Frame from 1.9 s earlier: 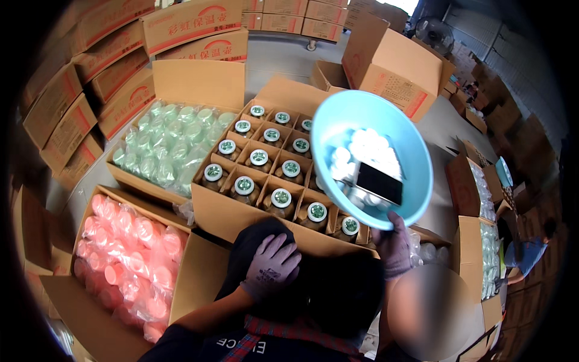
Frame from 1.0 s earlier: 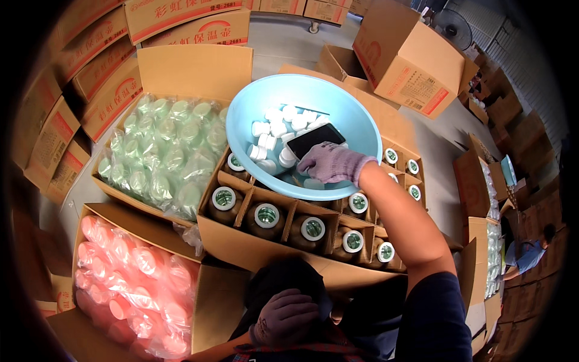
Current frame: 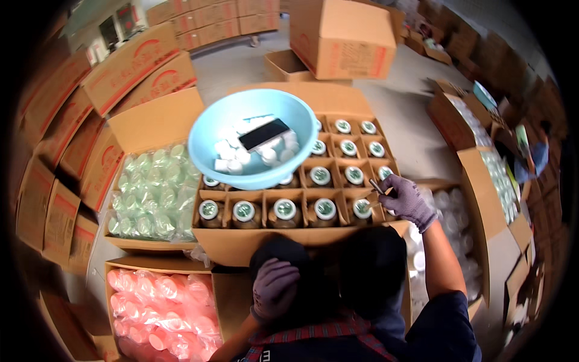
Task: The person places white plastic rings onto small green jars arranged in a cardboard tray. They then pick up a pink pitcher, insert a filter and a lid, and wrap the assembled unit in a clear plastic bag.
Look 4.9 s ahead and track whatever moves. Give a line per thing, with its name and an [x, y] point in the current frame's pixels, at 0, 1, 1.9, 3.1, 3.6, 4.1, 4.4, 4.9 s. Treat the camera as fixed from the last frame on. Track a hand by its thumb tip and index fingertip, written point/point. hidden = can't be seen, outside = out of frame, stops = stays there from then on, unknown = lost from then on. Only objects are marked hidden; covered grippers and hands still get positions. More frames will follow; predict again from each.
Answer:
small dark utility knife: [377, 187] [401, 222] stops
pink pitcher body: hidden hidden [162, 348] [158, 336] [171, 341] [172, 338] [172, 340] [171, 343]
left hand: [295, 284]/[298, 275] [225, 257]/[221, 247] [237, 352]/[218, 348] [160, 325]/[161, 330] [161, 325]/[160, 331] [180, 329]/[166, 328] [178, 335]/[164, 334] [177, 356]/[164, 356]
right hand: [383, 199]/[387, 194] [376, 289]/[378, 282] [422, 237]/[433, 222] [397, 222]/[399, 208] [416, 230]/[418, 220] [406, 244]/[408, 234] [403, 244]/[406, 235] [357, 259]/[359, 243]

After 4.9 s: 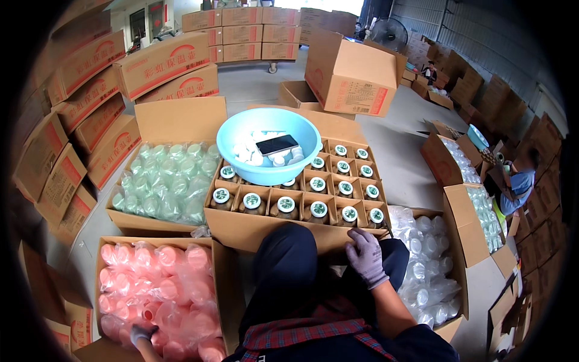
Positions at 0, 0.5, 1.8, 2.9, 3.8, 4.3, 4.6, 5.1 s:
thin metal scraping tool: [273, 131] hidden [267, 128] [407, 284] [377, 301] stops
pink pitcher body: [149, 315] [142, 316] [248, 229] [336, 292] [331, 305] stops
pink cup-shaped lid: hidden [331, 201] hidden [366, 201] stops
left hand: [152, 329]/[137, 327] [189, 283]/[171, 269] [261, 245]/[240, 187] [366, 306]/[383, 248] [370, 315]/[377, 286] [371, 317]/[374, 291] stops
right hand: [349, 245]/[351, 233] [348, 187]/[346, 186] [273, 128]/[270, 128] [398, 294]/[395, 273] [379, 305]/[382, 303] [379, 303]/[383, 299] stops

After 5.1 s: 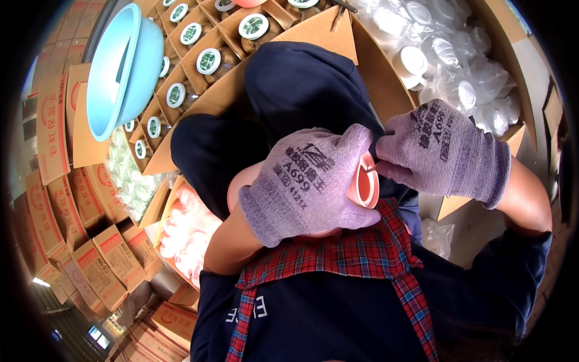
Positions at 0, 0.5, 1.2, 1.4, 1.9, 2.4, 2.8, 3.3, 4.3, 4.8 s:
thin metal scraping tool: [373, 168] [373, 163] [375, 171] [373, 169] [374, 177] [369, 153] [365, 106] [393, 150] [417, 199] [433, 133]
pink pitcher body: [303, 190] [303, 187] [303, 188] [304, 190] [309, 200] [286, 210] [270, 173] [280, 214] [312, 210] [308, 194]
left hand: [372, 217]/[361, 157] [373, 211]/[362, 144] [372, 214]/[364, 145] [374, 218]/[363, 150] [356, 218]/[371, 157] [288, 257]/[335, 148] [284, 231]/[224, 193] [252, 182]/[256, 167] [286, 202]/[282, 177] [261, 181]/[264, 161]
right hand: [385, 166]/[393, 151] [384, 163]/[385, 145] [392, 169]/[399, 152] [387, 167]/[392, 150] [391, 178]/[399, 160] [332, 196]/[327, 123] [302, 150]/[289, 120] [350, 218]/[326, 181] [387, 242]/[399, 186] [416, 132]/[406, 113]

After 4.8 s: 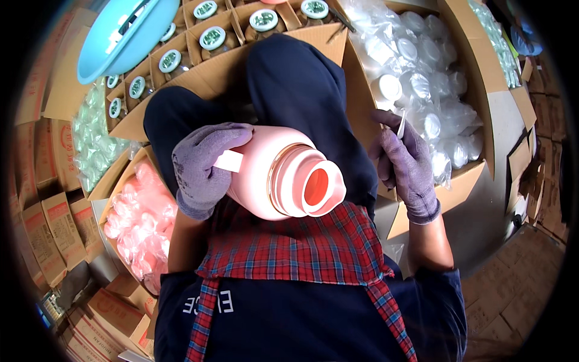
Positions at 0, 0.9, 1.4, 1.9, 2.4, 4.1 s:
thin metal scraping tool: [398, 136] outside [128, 11] hidden hidden hidden
pink pitcher body: [276, 174] [270, 147] [205, 100] [243, 123] [247, 125] [247, 125]
pink round base with black center: hidden hidden hidden [218, 49] [221, 78] [195, 8]
left hand: [235, 150]/[244, 131] [216, 137]/[223, 119] [163, 131]/[156, 126] [173, 148]/[164, 125] [168, 120]/[176, 86] [194, 21]/[186, 3]
right hand: [384, 131]/[376, 119] outside [283, 46]/[272, 37] [228, 50]/[219, 40] [277, 94]/[286, 43] [209, 12]/outside

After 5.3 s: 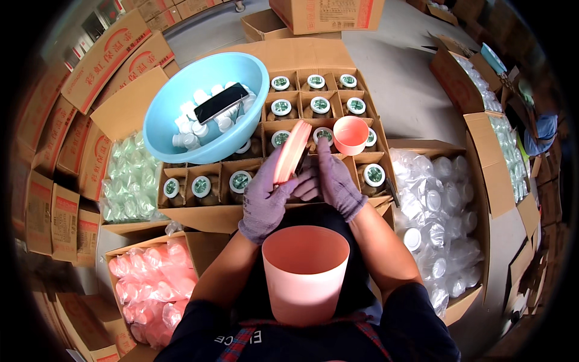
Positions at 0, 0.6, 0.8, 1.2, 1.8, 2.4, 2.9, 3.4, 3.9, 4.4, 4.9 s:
pink pitcher body: [306, 276] [306, 276] [306, 276] [306, 276] [306, 276] [352, 308] [388, 319] [390, 324] [390, 319] [389, 309] [381, 311]
pink cup-shaped lid: [350, 135] [311, 141] stops
pink round base with black center: [292, 152] [268, 166] stops
silver glass liner with white ring: [356, 107] [356, 107] [363, 136] [345, 132] [362, 187] [375, 265] [378, 327] [381, 333] [374, 353] [373, 346] [366, 347]
left hand: [293, 179]/[284, 146] [250, 191]/[232, 168] [257, 205]/[245, 180] [340, 163]/[302, 83] [274, 272]/[267, 211] [302, 345]/[285, 280] outside/[401, 324] outside/[412, 339] outside outside outside
right hand: [320, 138]/[302, 164] [322, 148]/[333, 129] [357, 143]/[363, 125] [346, 149]/[362, 88] [408, 183]/[386, 160] [395, 304]/[398, 276] [411, 289]/[387, 276] [411, 284]/[386, 271] [414, 273]/[387, 260] [416, 264]/[388, 251] [415, 260]/[387, 248]

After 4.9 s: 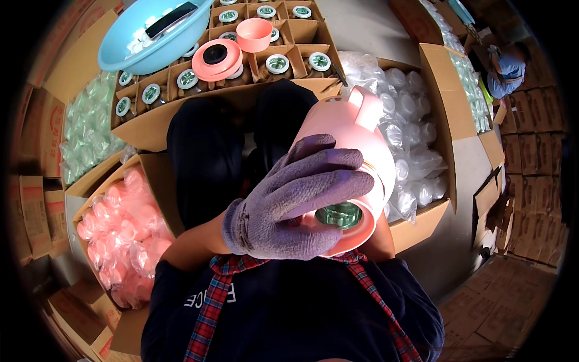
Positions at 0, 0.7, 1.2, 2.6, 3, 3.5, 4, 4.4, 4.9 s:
pink pitcher body: [345, 161] [346, 166] [349, 166] [272, 147] [272, 147] [259, 157] [266, 136] [259, 120] [270, 149]
pink round base with black center: [216, 59] [216, 59] [216, 59] [225, 45] [265, 79] [254, 107] [259, 102] [253, 99] [254, 123]
silver glass liner with white ring: [339, 213] [340, 225] [355, 235] [269, 138] [269, 138] hidden hidden hidden hidden
left hand: [336, 242]/[335, 227] [340, 246]/[343, 229] [359, 242]/[364, 238] [222, 57]/[210, 40] [232, 116]/[242, 71] [226, 120]/[240, 103] [226, 125]/[240, 112] [212, 106]/[228, 99] [244, 147]/[231, 128]
right hand: [372, 129]/[340, 119] [375, 136]/[344, 126] [376, 134]/[346, 124] [230, 65]/[226, 20] [314, 69]/[306, 67] [289, 115]/[271, 106] [303, 111]/[275, 109] [305, 175]/[265, 113] [283, 111]/[265, 108]

